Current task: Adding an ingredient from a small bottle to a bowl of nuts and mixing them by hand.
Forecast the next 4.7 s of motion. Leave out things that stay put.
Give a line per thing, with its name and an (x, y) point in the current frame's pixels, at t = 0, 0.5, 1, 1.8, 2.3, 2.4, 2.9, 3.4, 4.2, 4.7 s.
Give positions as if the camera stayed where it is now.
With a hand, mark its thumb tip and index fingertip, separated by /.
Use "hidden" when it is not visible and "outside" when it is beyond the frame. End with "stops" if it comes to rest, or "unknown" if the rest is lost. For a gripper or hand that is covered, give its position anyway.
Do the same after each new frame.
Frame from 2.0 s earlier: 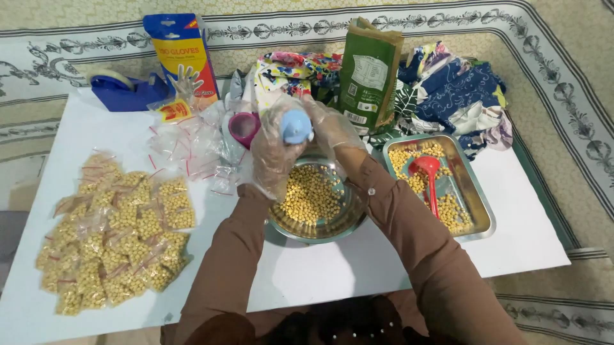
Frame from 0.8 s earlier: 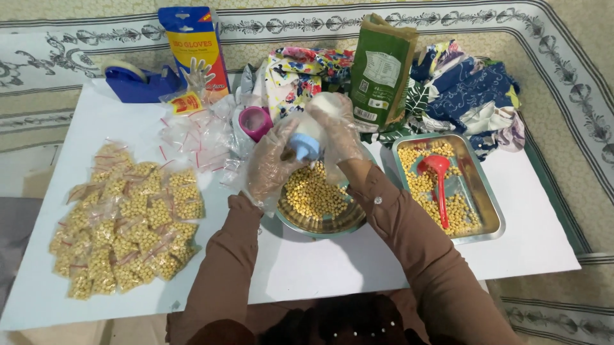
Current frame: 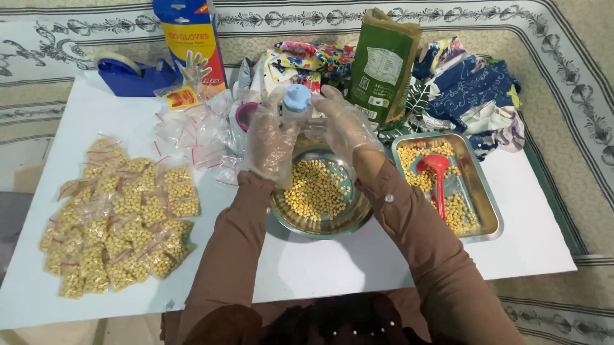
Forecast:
small clear bottle with blue cap: (296, 107) (268, 95) stops
batch of loose yellow nuts: (314, 191) (313, 193) (317, 205) (308, 190) (315, 190) (315, 186) (308, 178) (313, 190) (304, 186) (312, 195)
left hand: (301, 117)/(293, 97) (307, 176)/(311, 175) (292, 177)/(302, 166) (303, 211)/(301, 162) (284, 189)/(275, 195) (277, 191)/(265, 191) (293, 199)/(282, 172) (301, 183)/(298, 147) (276, 186)/(289, 153) (303, 159)/(306, 159)
right hand: (306, 100)/(312, 92) (315, 201)/(310, 159) (278, 169)/(293, 167) (307, 214)/(309, 162) (346, 148)/(342, 138) (343, 156)/(345, 149) (318, 206)/(301, 157) (324, 171)/(323, 167) (309, 217)/(299, 156) (329, 157)/(339, 157)

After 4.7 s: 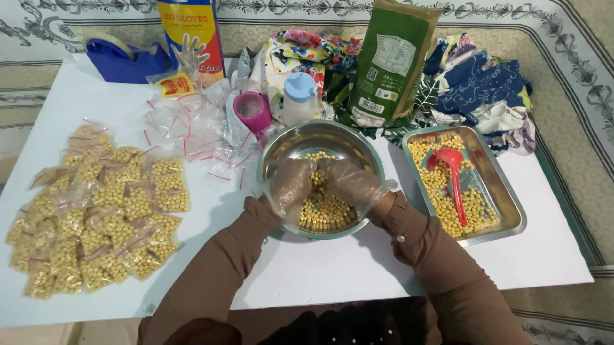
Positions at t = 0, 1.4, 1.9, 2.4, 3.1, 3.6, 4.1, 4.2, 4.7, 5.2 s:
batch of loose yellow nuts: (323, 206) (321, 205) (322, 201) (321, 202) (324, 199) (323, 193) (327, 201) (327, 199) (323, 199) (328, 210)
left hand: (314, 168)/(316, 169) (309, 176)/(317, 165) (316, 170)/(324, 152) (314, 189)/(323, 181) (312, 158)/(322, 150) (311, 221)/(307, 172) (320, 165)/(318, 170) (308, 156)/(307, 161) (318, 170)/(322, 158) (315, 194)/(302, 174)
right hand: (341, 167)/(352, 167) (355, 160)/(366, 157) (317, 177)/(318, 148) (338, 208)/(308, 194) (334, 165)/(331, 155) (333, 223)/(322, 163) (319, 161)/(331, 178) (320, 162)/(326, 167) (317, 172)/(319, 144) (321, 202)/(317, 177)

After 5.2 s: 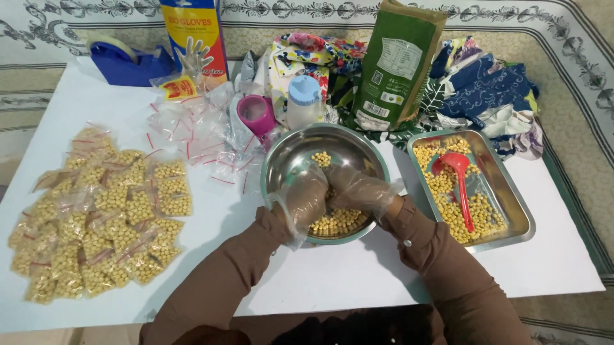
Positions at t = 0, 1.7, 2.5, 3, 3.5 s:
left hand: (319, 198)/(306, 178) (312, 174)/(322, 166) (322, 203)/(303, 180) (306, 171)/(302, 195) (299, 221)/(303, 194)
right hand: (325, 207)/(321, 181) (336, 183)/(323, 165) (320, 215)/(321, 170) (323, 179)/(331, 184) (333, 227)/(329, 175)

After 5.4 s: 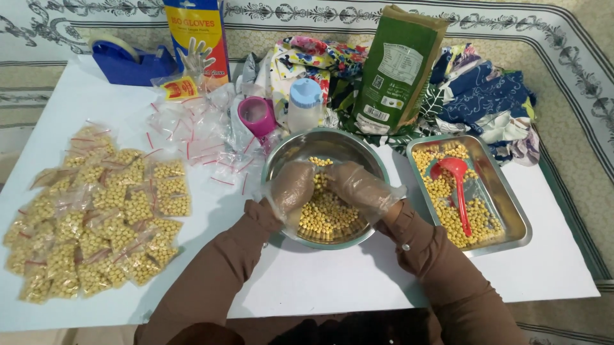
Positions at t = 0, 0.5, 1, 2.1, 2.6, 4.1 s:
left hand: (305, 193)/(306, 192) (307, 231)/(313, 175) (305, 217)/(302, 217) (314, 204)/(300, 207) (308, 189)/(309, 180) (238, 161)/(222, 153)
right hand: (327, 186)/(326, 174) (326, 206)/(322, 168) (328, 213)/(326, 182) (337, 201)/(332, 170) (325, 189)/(313, 175) (258, 159)/(253, 155)

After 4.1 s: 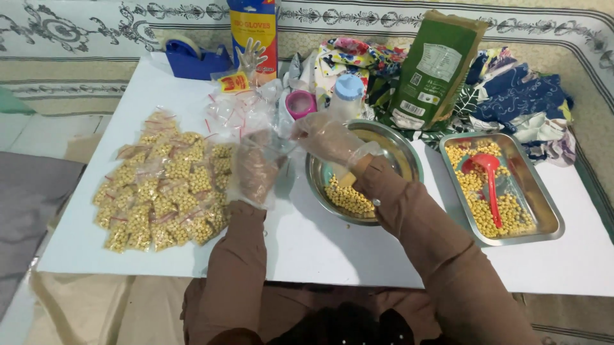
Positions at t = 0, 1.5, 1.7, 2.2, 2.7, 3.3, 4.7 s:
small clear zip bag: (285, 146) (350, 146) (345, 148) (345, 152) (344, 160) (339, 157) (341, 153)
left hand: (275, 148)/(262, 140) (364, 158)/(359, 126) (363, 158)/(357, 136) (369, 165)/(358, 139) (363, 179)/(346, 149) (355, 180)/(343, 148) (346, 178)/(352, 149)
right hand: (297, 143)/(292, 140) (384, 164)/(363, 145) (356, 159)/(349, 150) (349, 151)/(339, 148) (349, 159)/(339, 158) (338, 159)/(344, 147) (343, 153)/(343, 150)

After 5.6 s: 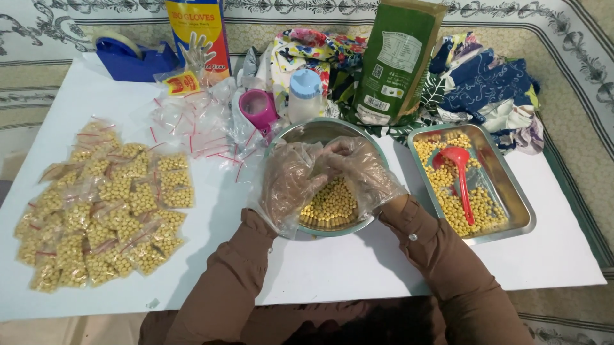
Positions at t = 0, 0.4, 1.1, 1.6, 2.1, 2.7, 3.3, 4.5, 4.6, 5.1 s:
small clear zip bag: (316, 159) (302, 158) (307, 158) (314, 161) (315, 161) (310, 154) (311, 155) (312, 160) stops
left hand: (333, 178)/(313, 149) (322, 157)/(314, 141) (330, 163)/(321, 129) (333, 167)/(324, 133) (336, 162)/(324, 143) (325, 154)/(308, 119) (327, 157)/(312, 124) (323, 163)/(314, 125) (324, 165)/(317, 125) (332, 163)/(323, 146)
right hand: (320, 158)/(317, 154) (328, 149)/(322, 146) (323, 190)/(324, 180) (330, 150)/(322, 139) (320, 159)/(313, 146) (337, 195)/(343, 172) (331, 180)/(322, 169) (331, 154)/(320, 148) (331, 157)/(325, 150) (331, 148)/(323, 139)

